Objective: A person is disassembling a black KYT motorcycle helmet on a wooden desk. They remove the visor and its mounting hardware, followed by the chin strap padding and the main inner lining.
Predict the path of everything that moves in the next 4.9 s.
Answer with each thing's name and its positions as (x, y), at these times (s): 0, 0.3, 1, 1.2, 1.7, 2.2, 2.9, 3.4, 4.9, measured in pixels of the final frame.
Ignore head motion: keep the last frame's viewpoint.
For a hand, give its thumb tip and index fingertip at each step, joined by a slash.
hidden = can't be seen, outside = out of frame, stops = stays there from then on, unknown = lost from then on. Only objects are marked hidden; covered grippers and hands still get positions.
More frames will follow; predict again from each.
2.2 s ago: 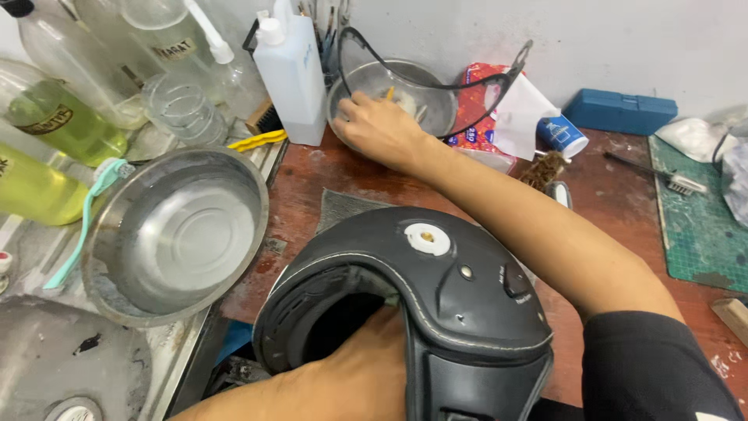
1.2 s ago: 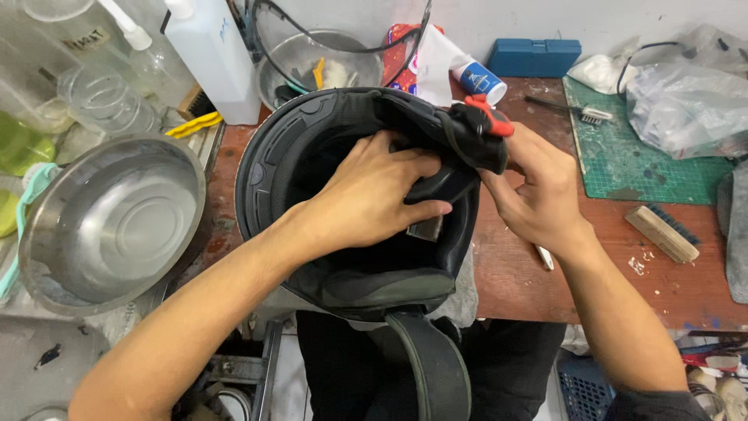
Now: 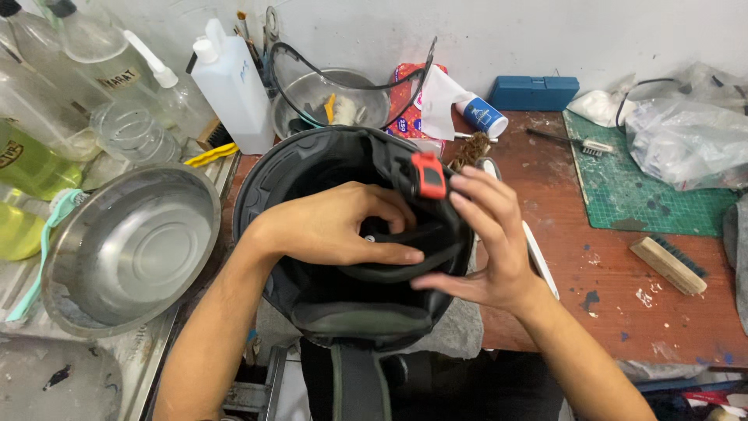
black motorcycle helmet: (353, 237) (359, 239) (380, 262) (389, 258) (389, 250) (394, 245) (393, 241) (403, 237) (404, 241)
black curved cheek pad: (415, 263) (419, 273) (611, 204) (582, 195) stops
black curved cheek pad: (360, 318) (360, 318) (360, 318) (360, 318) (360, 318) (360, 318) (360, 318) (360, 318) (326, 193)
left hand: (418, 265)/(395, 258) (441, 259)/(418, 251) (442, 276)/(465, 222) (449, 266)/(458, 244) (451, 252)/(436, 263) (439, 252)/(443, 258) (435, 247)/(436, 254) (444, 349)/(451, 287) (337, 97)/(361, 159)
right hand: (416, 286)/(454, 198) (454, 252)/(463, 249) (605, 212)/(615, 198) (548, 247)/(565, 206) (471, 319)/(473, 256) (494, 211)/(498, 196) (498, 196)/(497, 193) (507, 193)/(506, 188) (452, 326)/(484, 289)

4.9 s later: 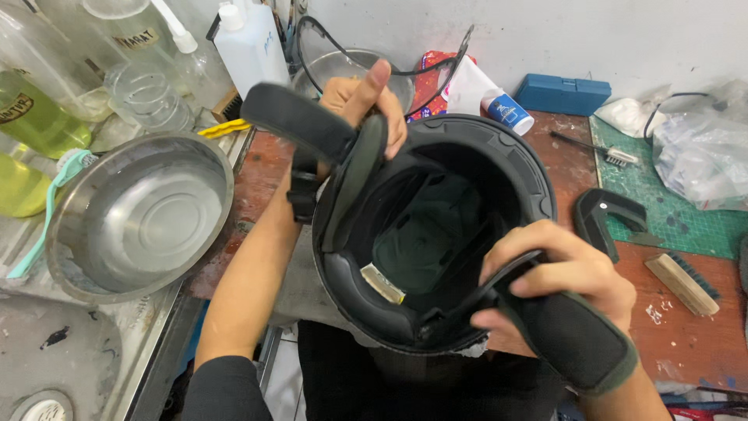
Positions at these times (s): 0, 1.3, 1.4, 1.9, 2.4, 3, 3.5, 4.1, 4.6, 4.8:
black motorcycle helmet: (435, 234) (429, 229) (425, 226) (428, 235) (427, 233) (427, 235) (427, 235) (432, 236) (425, 253) (425, 258)
black curved cheek pad: (356, 175) (390, 168) (391, 166) (397, 170) (394, 172) (387, 191) (396, 188) (389, 179) (387, 189) (389, 188)
left hand: (381, 74)/(394, 144) (377, 176)/(376, 126) (383, 180)/(379, 119) (379, 179)/(390, 136) (379, 188)/(390, 126) (369, 193)/(382, 145) (377, 198)/(382, 134) (369, 188)/(382, 132) (340, 227)/(375, 146) (334, 226)/(375, 152)
right hand: (476, 327)/(518, 292) (415, 179)/(395, 132) (408, 173)/(404, 143) (408, 168)/(435, 167) (405, 195)/(421, 164) (405, 185)/(382, 200) (399, 177)/(370, 195) (391, 177)/(381, 201) (353, 229)/(337, 227) (361, 232)/(338, 234)

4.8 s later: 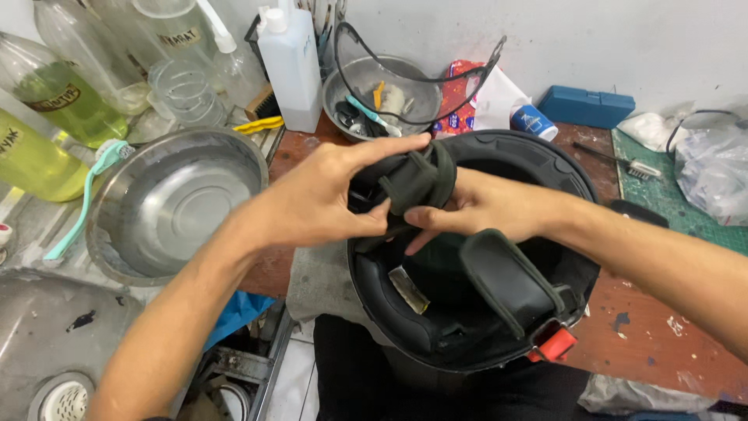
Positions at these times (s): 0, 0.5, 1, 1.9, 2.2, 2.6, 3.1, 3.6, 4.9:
black motorcycle helmet: (472, 249) (473, 240) (477, 248) (481, 233) (472, 230) (470, 223) (463, 228) (466, 236) (493, 248)
black curved cheek pad: (439, 181) (438, 175) (451, 182) (479, 129) (463, 131) (460, 122) (448, 132) (451, 141) (638, 222)
left hand: (385, 216)/(430, 147) (393, 225)/(404, 167) (378, 216)/(386, 194) (443, 143)/(455, 120) (436, 134)/(433, 133) (442, 136)/(433, 126) (396, 121)/(407, 120) (432, 144)/(426, 128) (431, 153)/(446, 127)
right hand: (409, 222)/(383, 225) (394, 219)/(392, 241) (414, 227)/(407, 245) (462, 142)/(484, 142) (458, 139)/(468, 139) (452, 140)/(469, 142) (453, 136)/(458, 137) (444, 149)/(463, 145) (614, 219)/(605, 207)

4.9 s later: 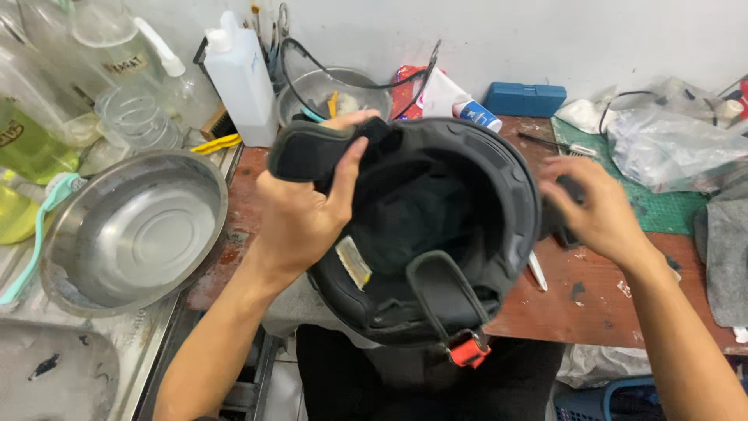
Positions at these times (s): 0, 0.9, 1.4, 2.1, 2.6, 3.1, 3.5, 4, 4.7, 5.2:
black motorcycle helmet: (423, 232) (414, 223) (415, 219) (404, 204) (409, 199) (396, 193) (399, 199) (387, 202) (396, 204) (385, 197)
black helmet inner lining: (415, 222) (437, 215) (433, 205) (422, 212) (437, 205) (426, 196) (426, 200) (405, 215) (425, 221) (414, 210)
left hand: (356, 152)/(366, 127) (343, 206)/(389, 180) (357, 188)/(390, 162) (439, 139)/(439, 136) (439, 137)/(440, 152) (410, 126)/(421, 137) (425, 130)/(420, 145) (458, 148)/(456, 152) (463, 149)/(451, 165) (440, 136)/(433, 143)
right hand: (549, 197)/(540, 188) (497, 175)/(495, 149) (453, 140)/(459, 131) (470, 143)/(482, 150) (468, 134)/(486, 131) (487, 161)/(493, 154) (495, 157)/(492, 134) (475, 154)/(479, 137) (482, 151)/(477, 129) (476, 194)/(481, 157)

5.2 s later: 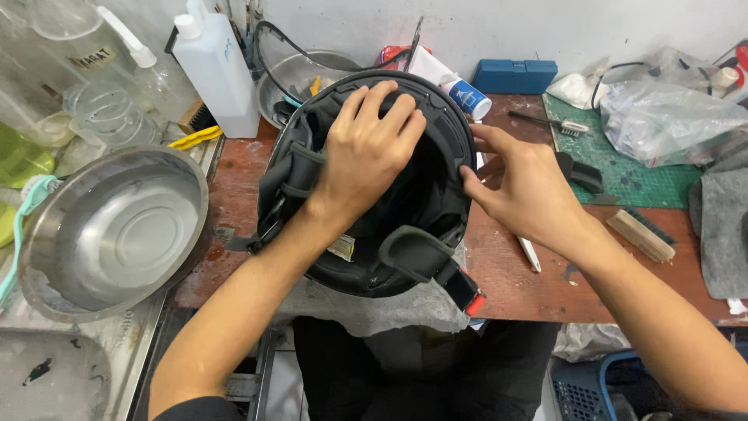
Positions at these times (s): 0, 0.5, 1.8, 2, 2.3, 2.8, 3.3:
black motorcycle helmet: (368, 185) (369, 180) (341, 180) (336, 176) (331, 180) (324, 175) (349, 188)
black helmet inner lining: (392, 199) (375, 190) (364, 173) (361, 175) (359, 168) (349, 159) (360, 187)
left hand: (421, 117)/(415, 125) (447, 146)/(439, 150) (408, 151)/(411, 155) (408, 152)/(412, 144) (386, 139)/(399, 144) (357, 149)/(375, 152) (407, 154)/(436, 126)
right hand: (463, 177)/(467, 138) (469, 161)/(465, 127) (442, 162)/(432, 154) (442, 167)/(429, 162) (437, 177)/(431, 177) (434, 184)/(409, 168) (434, 168)/(423, 144)

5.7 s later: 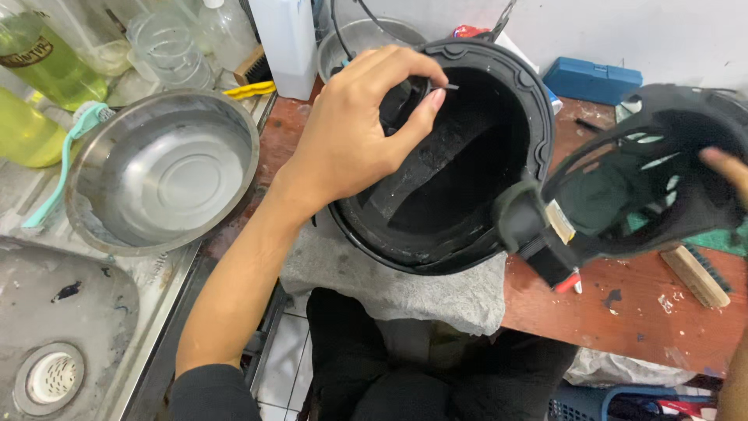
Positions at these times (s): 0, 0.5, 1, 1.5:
black motorcycle helmet: (442, 158) (445, 137) (454, 144) (459, 149)
black helmet inner lining: (643, 175) (624, 134) stops
left hand: (438, 101)/(441, 95) (471, 78)/(445, 65) (504, 130)/(477, 83) (519, 217)/(491, 153)
right hand: (692, 160)/(697, 141) (589, 215)/(603, 182) (555, 233)/(545, 221) (561, 252)/(551, 243)

